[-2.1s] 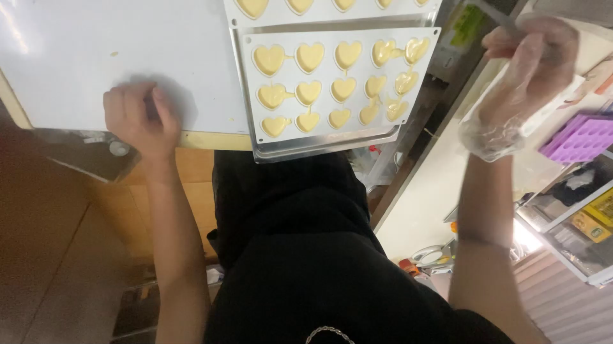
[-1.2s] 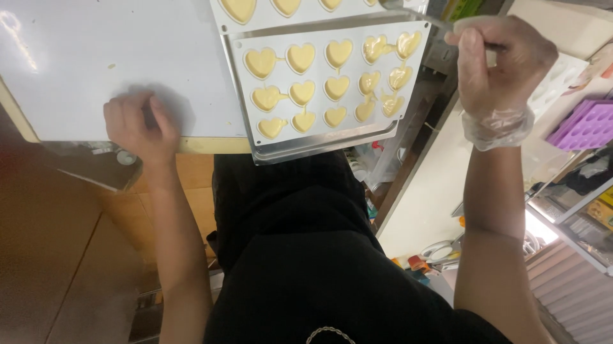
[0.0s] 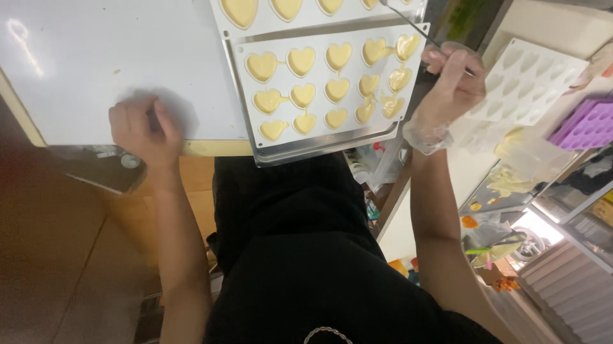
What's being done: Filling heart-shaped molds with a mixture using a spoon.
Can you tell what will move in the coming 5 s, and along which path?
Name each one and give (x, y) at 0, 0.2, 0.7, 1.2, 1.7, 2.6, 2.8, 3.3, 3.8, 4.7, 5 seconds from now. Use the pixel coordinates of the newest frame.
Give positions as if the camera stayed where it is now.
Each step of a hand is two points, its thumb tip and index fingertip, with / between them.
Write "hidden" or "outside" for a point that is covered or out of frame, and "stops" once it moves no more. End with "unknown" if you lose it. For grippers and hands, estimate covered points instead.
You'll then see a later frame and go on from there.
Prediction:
long metal spoon: (423, 34) (412, 43) (415, 37) (464, 12) (490, 8) (465, 26) (457, 22) (460, 19) (443, 18) (410, 37) (378, 16)
right hand: (460, 55)/(451, 54) (453, 61)/(442, 60) (456, 49)/(443, 49) (499, 35)/(486, 34) (520, 32)/(500, 27) (522, 49)/(501, 43) (497, 46)/(481, 40) (502, 37)/(488, 36) (458, 38)/(458, 42) (461, 61)/(458, 53) (406, 43)/(403, 38)

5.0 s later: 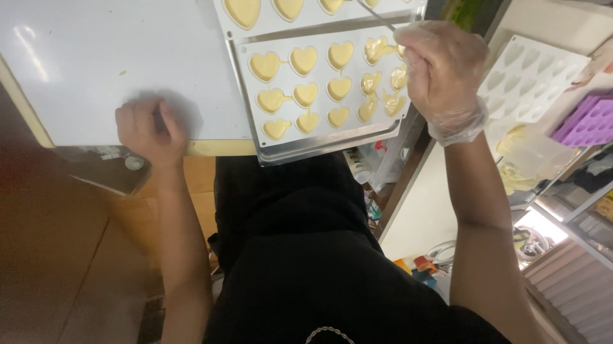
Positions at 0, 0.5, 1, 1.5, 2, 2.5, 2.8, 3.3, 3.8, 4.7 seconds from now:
long metal spoon: (382, 20) (372, 27) (397, 16) (386, 31) (376, 22) (359, 33) (327, 19) (335, 19) (375, 19) (361, 36)
left hand: (162, 102)/(160, 105) (166, 103)/(164, 103) (165, 103)/(164, 104) (165, 103)/(164, 103) (167, 104)/(166, 104) (170, 104)/(168, 103) stops
right hand: (410, 45)/(407, 41) (397, 57)/(398, 50) (437, 43)/(420, 41) (428, 45)/(421, 40) (396, 22)/(404, 35) (404, 34)/(397, 36) (355, 40)/(358, 34) (372, 40)/(365, 37) (441, 31)/(426, 22) (402, 46)/(394, 47)

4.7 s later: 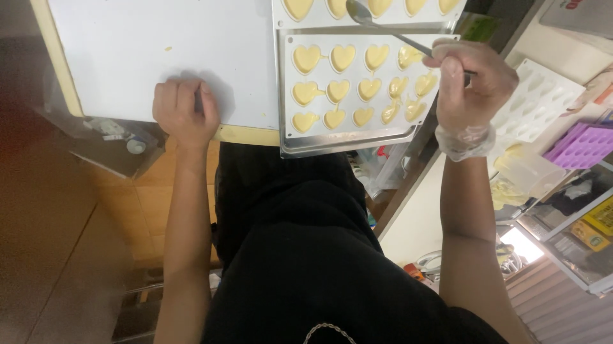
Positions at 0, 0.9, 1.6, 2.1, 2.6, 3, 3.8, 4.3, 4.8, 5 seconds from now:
long metal spoon: (408, 41) (353, 20) (343, 7) (344, 54) (359, 44) (334, 19) (417, 33) (297, 76) (307, 84) (319, 65)
right hand: (448, 55)/(437, 55) (380, 37)/(377, 35) (370, 31)/(370, 29) (364, 90)/(360, 85) (377, 76)/(375, 73) (369, 38)/(361, 43) (469, 63)/(459, 51) (310, 113)/(310, 98) (332, 116)/(329, 104) (345, 96)/(338, 86)

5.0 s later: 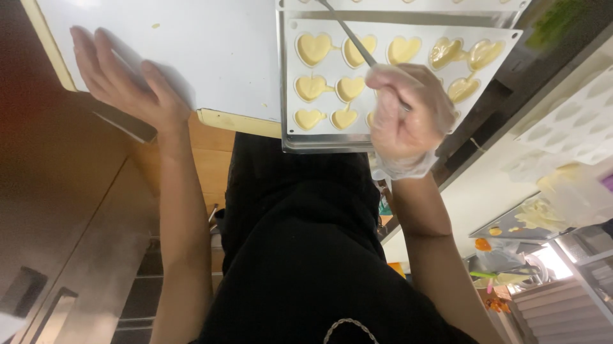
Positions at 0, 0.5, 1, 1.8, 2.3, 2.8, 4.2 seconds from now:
long metal spoon: (357, 43) (422, 31) hidden hidden hidden outside outside
left hand: (140, 58)/(96, 30) (141, 57)/(100, 26) (145, 58)/(102, 27) (152, 54)/(111, 25) (154, 54)/(111, 24) (155, 53)/(115, 25) (155, 48)/(112, 21)
right hand: (384, 88)/(377, 73) (473, 72)/(466, 47) outside outside outside (480, 18)/outside (443, 11)/(426, 3)

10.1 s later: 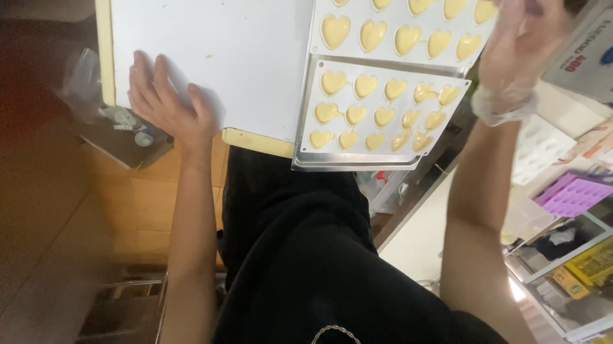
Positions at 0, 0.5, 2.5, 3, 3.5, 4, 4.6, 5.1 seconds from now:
right hand: (518, 4)/outside (562, 3)/(557, 3) unknown

